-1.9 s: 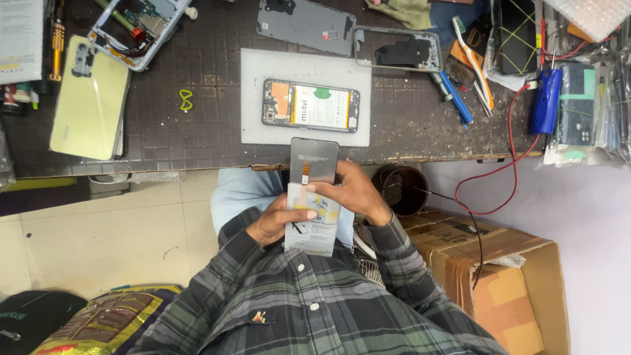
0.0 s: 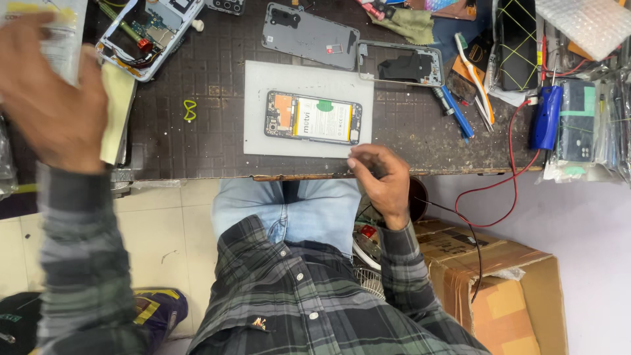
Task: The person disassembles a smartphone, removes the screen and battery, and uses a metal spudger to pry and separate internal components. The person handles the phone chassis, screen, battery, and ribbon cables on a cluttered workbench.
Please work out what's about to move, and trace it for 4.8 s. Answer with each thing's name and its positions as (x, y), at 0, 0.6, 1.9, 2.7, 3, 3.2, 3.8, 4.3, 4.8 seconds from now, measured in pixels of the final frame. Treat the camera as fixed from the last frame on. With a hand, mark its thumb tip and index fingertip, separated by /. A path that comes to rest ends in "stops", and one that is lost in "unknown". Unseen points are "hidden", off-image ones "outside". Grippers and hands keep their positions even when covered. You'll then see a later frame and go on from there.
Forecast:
open phone chassis with battery: (313, 117) (303, 118) (304, 115) (279, 126) (302, 123) stops
orange and white toothbrush: (474, 78) (474, 78) (474, 78) (474, 78) (474, 78) (474, 78) (473, 75) (460, 80) (465, 78)
printed plastic LCD pouch: (44, 39) (68, 55) stops
left hand: (112, 63)/(80, 35) (270, 148)/(259, 121) (270, 145)/(257, 118) (266, 127)/(263, 90) (297, 108)/(309, 86) (298, 105)/(311, 87) (305, 153)/(303, 92) (298, 152)/(303, 95) (298, 152)/(293, 97)
right hand: (352, 160)/(354, 148) (324, 148)/(323, 89) (322, 151)/(324, 94) (309, 161)/(321, 125) (392, 149)/(396, 133) (461, 133)/(467, 125) (479, 114)/(490, 104) (474, 113)/(482, 101) (478, 115)/(487, 116)

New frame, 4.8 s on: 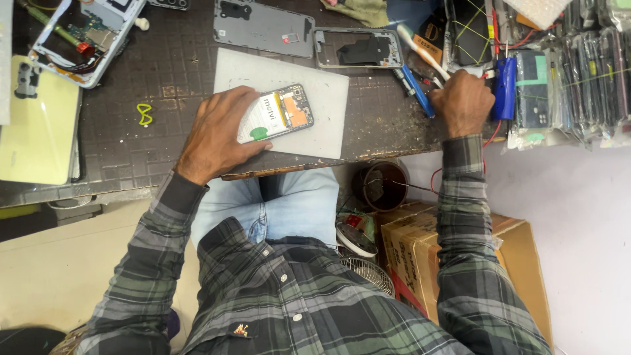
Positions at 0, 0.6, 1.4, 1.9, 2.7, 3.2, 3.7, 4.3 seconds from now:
metal tweezers: hidden (465, 88) (354, 160) (334, 156) (331, 160) (334, 157) (326, 160) (320, 159)
right hand: (445, 91)/(454, 92) (468, 104)/(479, 90) (342, 155)/(344, 146) (323, 149)/(324, 140) (319, 148)/(319, 141) (322, 145)/(321, 140) (313, 150)/(313, 142) (312, 148)/(312, 139)

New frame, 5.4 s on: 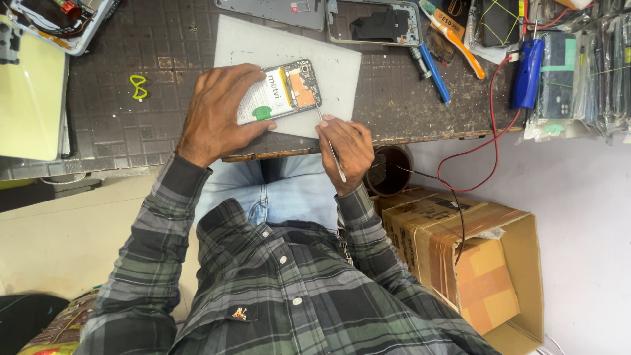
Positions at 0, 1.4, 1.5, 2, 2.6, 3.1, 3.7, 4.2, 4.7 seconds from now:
open phone chassis with battery: (274, 94) (265, 94) (266, 95) (264, 94) (270, 94) (271, 93) (271, 95) (269, 97) (261, 95)
metal tweezers: (331, 144) (345, 149) (345, 148) (325, 136) (324, 135) (323, 136) (312, 139) (315, 138) (311, 143)
left hand: (273, 129)/(261, 76) (287, 135)/(289, 86) (290, 132)/(293, 91) (287, 123)/(284, 112) (279, 127)/(265, 74) (279, 126)/(265, 75) (281, 127)/(266, 78) (278, 127)/(276, 83) (276, 126)/(289, 94)
right hand: (319, 128)/(323, 122) (330, 138)/(332, 127) (329, 136)/(331, 124) (307, 121)/(310, 111) (307, 120)/(306, 113) (307, 123)/(303, 114) (301, 127)/(296, 116) (300, 125)/(298, 114) (300, 132)/(295, 122)

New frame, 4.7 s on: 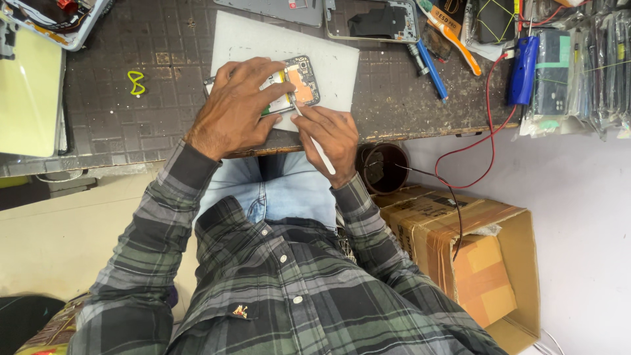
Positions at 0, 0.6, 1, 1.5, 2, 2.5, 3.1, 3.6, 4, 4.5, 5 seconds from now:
open phone chassis with battery: (264, 90) (269, 89) (275, 92) (276, 91) (277, 92) (278, 92) (278, 93) (277, 93) (280, 90) (278, 87) (275, 102)
metal tweezers: (314, 138) (345, 140) (333, 136) (312, 145) (310, 141) (310, 140) (312, 142) (351, 151) (357, 138) (394, 113) (392, 112)
left hand: (279, 121)/(292, 89) (283, 119)/(291, 90) (286, 123)/(291, 93) (287, 122)/(291, 92) (287, 121)/(289, 92) (286, 120)/(289, 92) (288, 119)/(291, 91) (280, 119)/(278, 63) (280, 120)/(272, 62) (279, 119)/(282, 58) (264, 134)/(298, 80)
right hand: (302, 127)/(297, 117) (325, 125)/(329, 113) (313, 126)/(318, 115) (302, 130)/(304, 122) (300, 128)/(300, 119) (301, 127)/(298, 116) (302, 128)/(300, 119) (333, 135)/(334, 121) (344, 126)/(349, 117) (369, 120)/(378, 107) (370, 115)/(373, 104)

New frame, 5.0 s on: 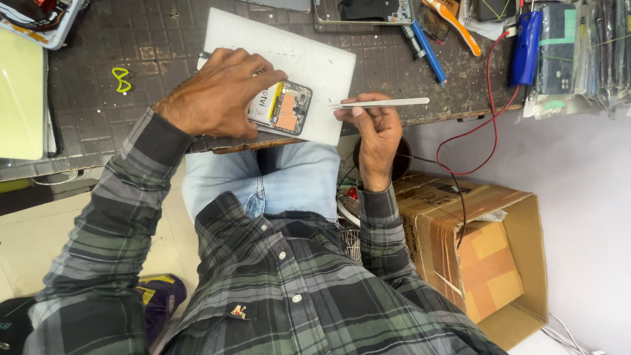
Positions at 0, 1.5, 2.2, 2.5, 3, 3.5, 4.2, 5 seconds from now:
metal tweezers: (381, 103) (352, 94) (341, 87) (320, 83) (350, 91) (349, 93) (349, 105) (370, 92)
left hand: (250, 132)/(281, 75) (248, 131)/(273, 83) (249, 131)/(273, 83) (251, 131)/(273, 82) (251, 128)/(270, 77) (269, 145)/(274, 75) (273, 145)/(277, 83) (275, 143)/(281, 83)
right hand: (358, 106)/(361, 95) (331, 107)/(335, 95) (322, 102)/(325, 92) (319, 97)/(322, 95) (326, 105)/(328, 94) (327, 106)/(330, 95) (327, 108)/(329, 99) (335, 102)/(337, 90)

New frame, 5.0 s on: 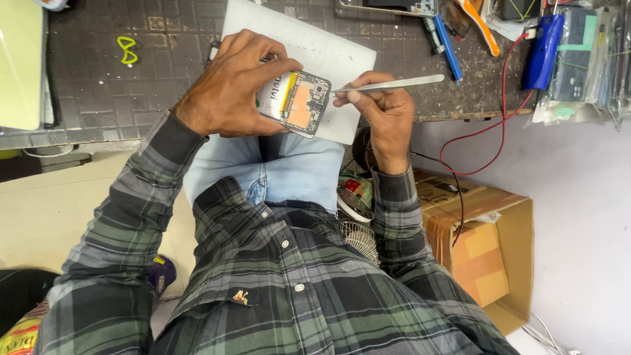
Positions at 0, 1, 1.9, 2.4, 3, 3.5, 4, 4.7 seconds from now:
open phone chassis with battery: (273, 95) (275, 89) (280, 86) (275, 89) (275, 89) (282, 101) (287, 95) (273, 68)
metal tweezers: (388, 85) (389, 105) (378, 112) (322, 91) (352, 91) (367, 50) (365, 29) (371, 46)
old phone screen panel: hidden (297, 119) (302, 113) (288, 122) (293, 115) (290, 126) (296, 120) (276, 66)
left hand: (285, 131)/(297, 69) (297, 129)/(302, 65) (293, 121)/(297, 83) (291, 120)/(295, 82) (279, 129)/(259, 57) (281, 141)/(286, 71) (289, 132)/(281, 71) (220, 39)/(265, 28)
right hand: (351, 93)/(353, 80) (364, 97)/(373, 82) (362, 105)/(355, 102) (316, 87)/(298, 71) (343, 89)/(334, 87) (368, 71)/(381, 70) (364, 65)/(379, 56) (306, 110)/(306, 70)

